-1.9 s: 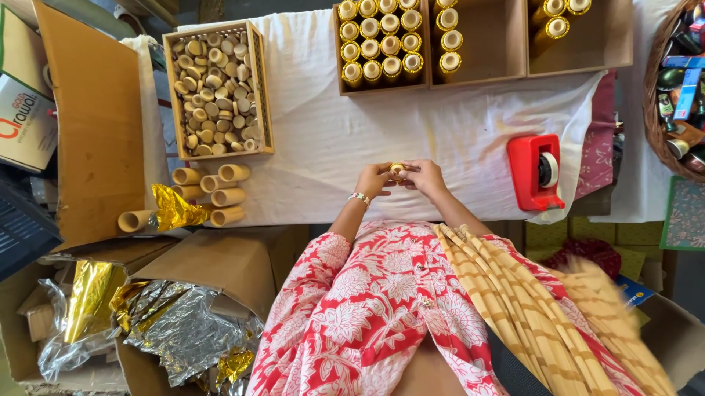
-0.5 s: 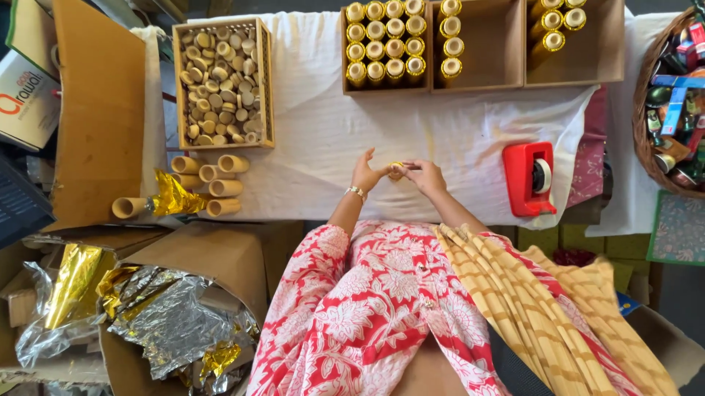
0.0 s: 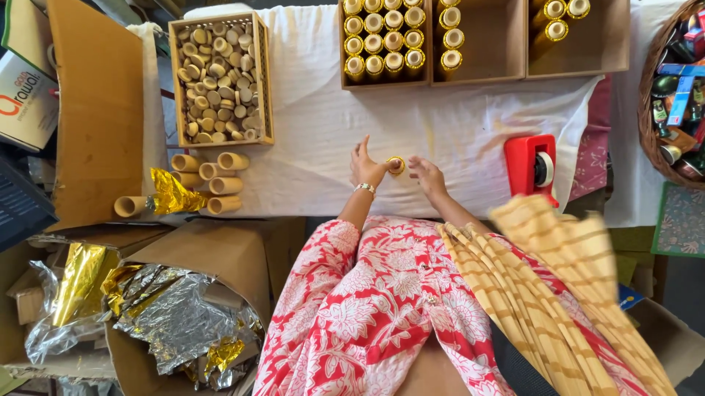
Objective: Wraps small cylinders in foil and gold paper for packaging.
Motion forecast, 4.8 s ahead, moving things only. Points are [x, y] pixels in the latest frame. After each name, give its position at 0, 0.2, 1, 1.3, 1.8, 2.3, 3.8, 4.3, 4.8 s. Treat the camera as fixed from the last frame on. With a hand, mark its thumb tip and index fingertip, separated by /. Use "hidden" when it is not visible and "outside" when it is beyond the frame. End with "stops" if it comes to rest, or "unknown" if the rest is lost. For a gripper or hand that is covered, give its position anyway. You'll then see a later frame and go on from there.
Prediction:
gold foil-wrapped cylinder: [395, 166] [394, 168] [428, 135] [490, 72] [486, 28] [473, 5] outside stops
left hand: [400, 165]/[366, 138] [393, 164]/[363, 143] [357, 191]/[353, 177] [358, 191]/[353, 178] [359, 195]/[357, 185] [359, 194]/[358, 191] [352, 205]/[343, 187] [172, 268]/[145, 298] [206, 282]/[182, 306]
right hand: [417, 159]/[411, 161] [389, 188]/[399, 158] [419, 143]/[433, 124] [476, 77]/[502, 59] [472, 39]/[492, 12] [467, 35]/outside [424, 187]/[422, 173] [422, 191]/[422, 170] [420, 192]/[421, 171]

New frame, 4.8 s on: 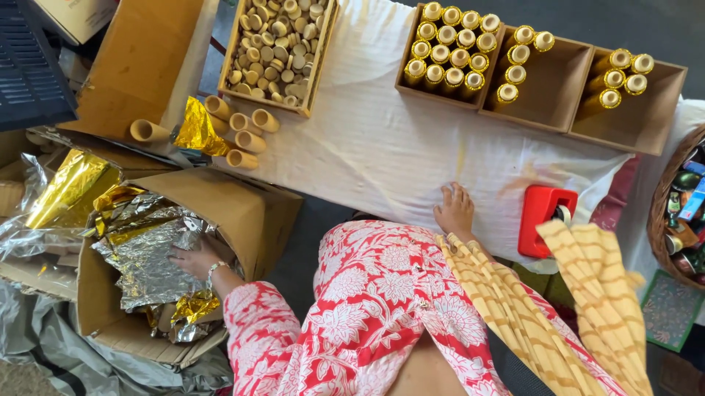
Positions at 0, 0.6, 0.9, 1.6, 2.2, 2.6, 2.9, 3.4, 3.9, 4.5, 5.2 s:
square silver and gold foil sheet: [152, 264] [155, 260] [156, 265] [155, 258] [151, 251] [154, 243] [156, 251] [163, 245] [168, 242] [127, 225] [103, 245]
left hand: [203, 232]/[172, 248] [191, 266]/[186, 271] [176, 276]/[166, 282] [140, 293]/[121, 304] [141, 285]/[120, 301] [142, 275]/[133, 287] [145, 271]/[133, 292] [174, 262]/[155, 270] [221, 258]/[194, 255] [98, 244]/[94, 263] [120, 245]/[107, 256]

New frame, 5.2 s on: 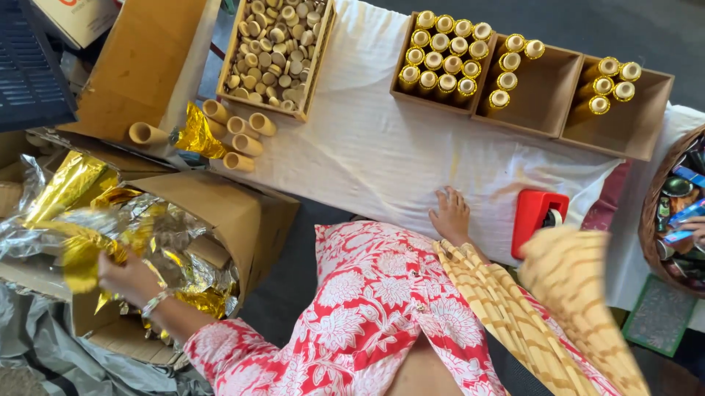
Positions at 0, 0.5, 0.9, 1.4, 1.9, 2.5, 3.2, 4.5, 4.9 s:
square silver and gold foil sheet: [97, 247] [208, 203] [229, 204] [250, 204] [277, 170] [363, 181] [419, 167] [431, 179] [429, 179]
crinkled gold foil sheet: hidden [178, 246] [172, 246] [172, 241] [172, 244] [141, 269] [170, 247] stops
left hand: [114, 248]/[101, 259] [241, 223]/[230, 211] [262, 235]/[252, 223] [223, 247]/[206, 235] [197, 254]/[196, 251] [204, 245]/[199, 244] [215, 180]/[208, 186] [403, 194]/[413, 158] [398, 198]/[409, 167]
right hand: [430, 211]/[437, 191] [336, 212]/[322, 177] [263, 224]/[254, 206] [269, 200]/[273, 205] [296, 189]/[297, 189] [391, 175]/[393, 172] [455, 169]/[461, 172] [449, 196]/[464, 185] [417, 212]/[420, 180]

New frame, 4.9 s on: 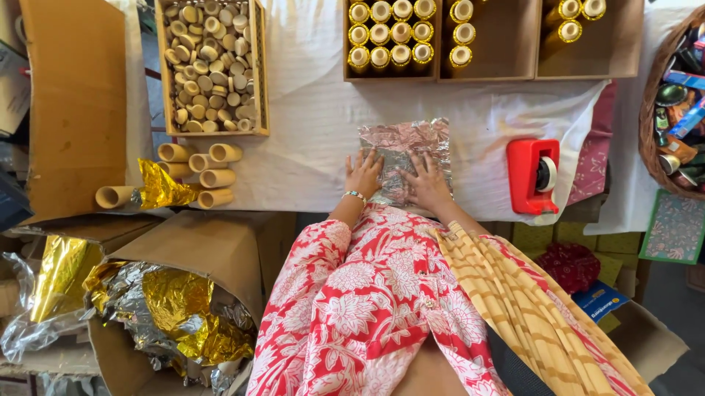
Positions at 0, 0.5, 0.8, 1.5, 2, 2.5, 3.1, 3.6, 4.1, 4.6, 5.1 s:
square silver and gold foil sheet: [405, 161] [405, 160] [404, 159] [405, 162] [410, 167] [417, 166] [416, 169] [416, 163] [419, 159] [415, 145] [413, 140]
plain cardboard tube: [217, 178] [217, 178] [217, 178] [264, 161] [390, 167] [394, 166] [418, 154] [405, 170] [407, 175] [405, 177] [397, 175]
left hand: [381, 187]/[383, 154] [326, 174]/[313, 157] [237, 188]/[209, 180] [264, 173]/[257, 163] [376, 168]/[374, 154] [382, 189]/[364, 167] [379, 193]/[383, 189] [377, 188]/[380, 179] [380, 186]/[387, 165] [378, 177]/[386, 158] [371, 176]/[384, 154]
right hand: [403, 198]/[396, 166] [403, 207]/[396, 156] [399, 209]/[395, 156] [401, 209]/[397, 155] [411, 201]/[412, 158] [405, 180]/[407, 160] [440, 155]/[435, 159] [402, 179]/[406, 156] [414, 187]/[412, 166] [410, 188]/[407, 166] [409, 186]/[406, 164]

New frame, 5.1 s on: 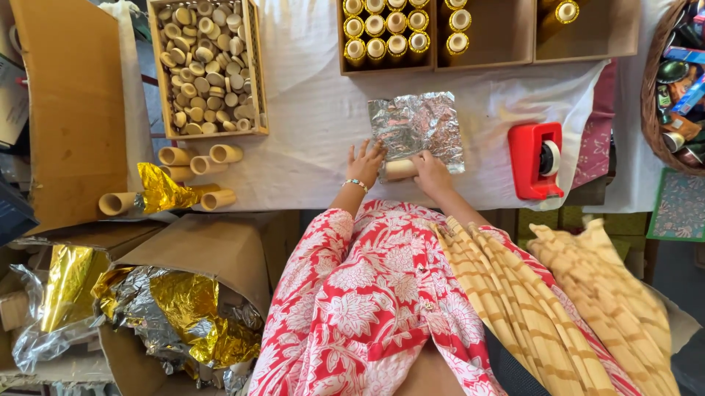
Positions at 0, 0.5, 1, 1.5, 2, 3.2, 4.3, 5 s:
left hand: [375, 173]/[386, 150] [371, 164]/[386, 149] [369, 169]/[384, 150] [386, 189]/[394, 166] [385, 190]/[390, 165] [383, 189]/[387, 163] [383, 178]/[387, 158] [381, 173]/[382, 163]
right hand: [414, 180]/[409, 158] [410, 180]/[408, 158] [412, 181]/[410, 159] [411, 184]/[409, 157] [409, 186]/[412, 176] [415, 178]/[419, 179] [406, 179]/[403, 173] [406, 176]/[400, 170]

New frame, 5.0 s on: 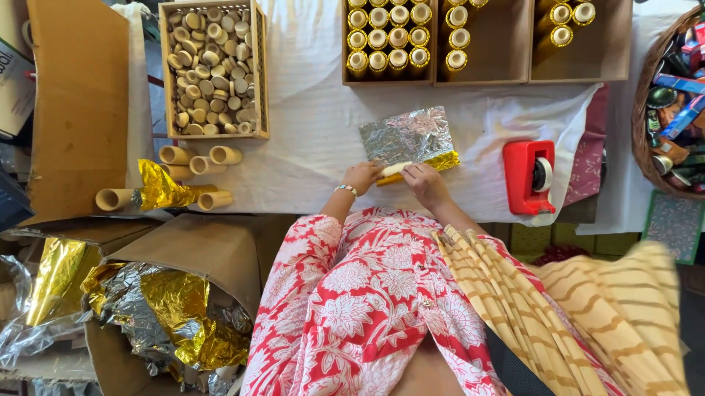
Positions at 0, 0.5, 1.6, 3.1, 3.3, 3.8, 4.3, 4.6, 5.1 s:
square silver and gold foil sheet: [410, 143] [408, 143] [410, 141] [409, 145] [410, 142] [408, 141] [407, 143] [410, 150] [410, 158]
left hand: [382, 175]/[384, 165] [366, 169]/[372, 154] [388, 189]/[378, 163] [383, 178]/[382, 167] [384, 177]/[382, 167] [385, 186]/[381, 172] [382, 179]/[378, 172] [379, 182]/[379, 171] [380, 195]/[380, 182]
right hand: [408, 178]/[403, 171] [407, 174]/[399, 165] [403, 175]/[396, 167] [412, 172]/[409, 166] [409, 178]/[404, 168] [408, 175]/[404, 170] [407, 176]/[401, 167] [407, 177]/[401, 170] [404, 193]/[400, 177]

